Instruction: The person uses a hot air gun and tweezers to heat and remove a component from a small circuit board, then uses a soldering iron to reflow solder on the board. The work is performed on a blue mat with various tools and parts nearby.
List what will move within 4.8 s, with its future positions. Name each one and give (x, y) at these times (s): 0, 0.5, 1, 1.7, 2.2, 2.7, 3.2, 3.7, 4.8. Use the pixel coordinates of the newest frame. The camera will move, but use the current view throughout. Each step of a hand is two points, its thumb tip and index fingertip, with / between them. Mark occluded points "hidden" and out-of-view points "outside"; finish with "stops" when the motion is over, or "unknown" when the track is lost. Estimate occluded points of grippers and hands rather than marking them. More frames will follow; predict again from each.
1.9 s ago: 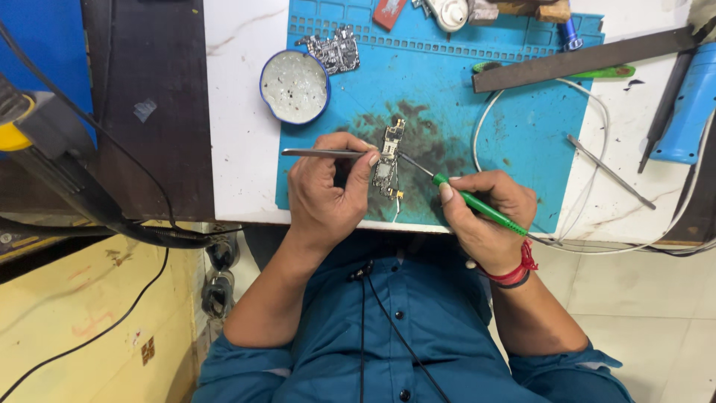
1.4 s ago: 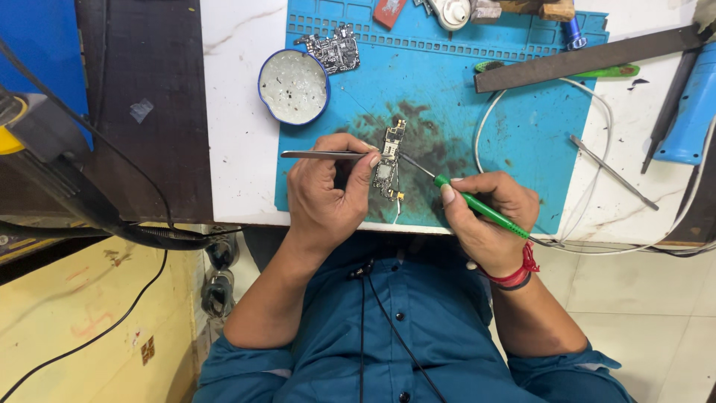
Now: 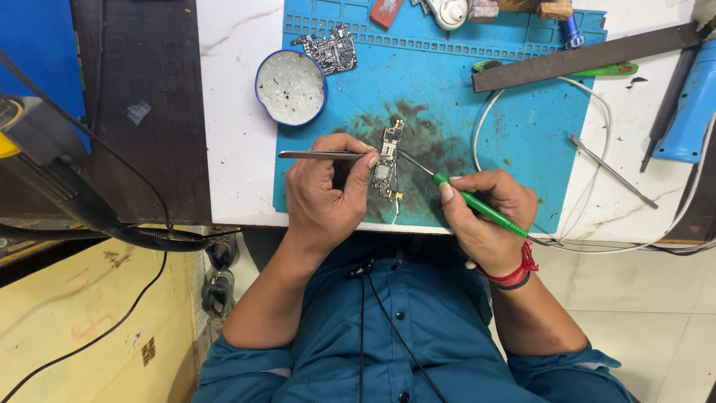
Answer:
green soldering iron: (470, 199) (470, 200) (483, 179) (487, 159) stops
right hand: (447, 185)/(458, 183) (449, 186)/(458, 184) (459, 172)/(465, 170) (463, 156)/(467, 153) stops

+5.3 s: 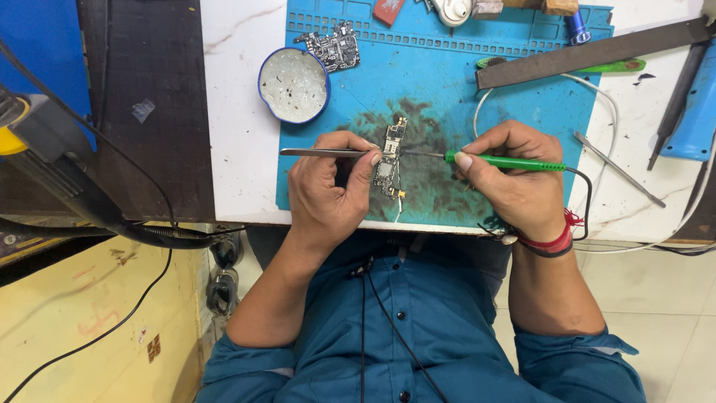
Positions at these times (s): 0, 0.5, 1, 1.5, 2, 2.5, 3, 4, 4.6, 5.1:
green soldering iron: (487, 161) (487, 161) (493, 158) (471, 214) (468, 210) (466, 208) (465, 209) (467, 211) (466, 209) (483, 189)
right hand: (464, 157)/(469, 155) (463, 158)/(469, 155) (470, 155)/(476, 150) (451, 199)/(462, 196) (445, 197)/(455, 194) (445, 197)/(455, 192) (444, 197)/(453, 192) (445, 198)/(454, 194) (446, 196)/(455, 193) (461, 178)/(472, 177)

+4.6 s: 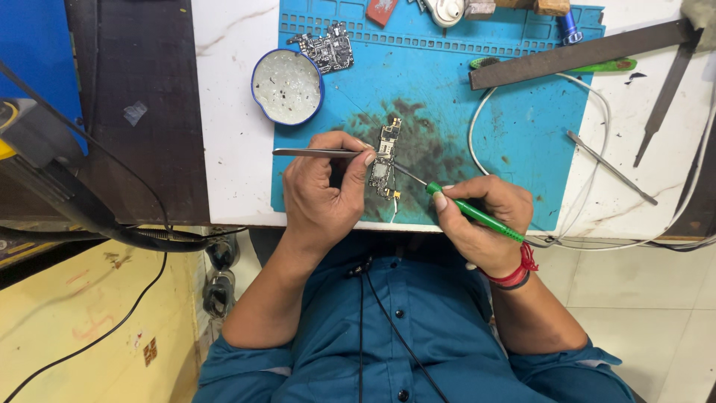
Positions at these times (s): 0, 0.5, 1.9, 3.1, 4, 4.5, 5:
green soldering iron: (462, 207) (479, 187) (473, 187) stops
right hand: (442, 194)/(450, 192) (457, 176)/(468, 175) (453, 175)/(462, 173) stops

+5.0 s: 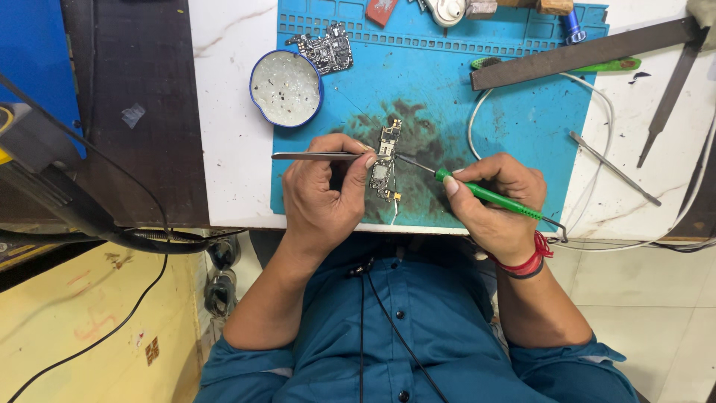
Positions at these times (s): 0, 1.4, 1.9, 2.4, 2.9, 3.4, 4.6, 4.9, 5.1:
green soldering iron: (473, 190) (473, 188) (473, 188) (473, 189) (481, 185) (464, 211) stops
right hand: (451, 179)/(462, 178) (453, 177)/(463, 175) (452, 176)/(461, 174) (451, 178)/(461, 176) (459, 173)/(469, 172) (442, 197)/(452, 196) stops

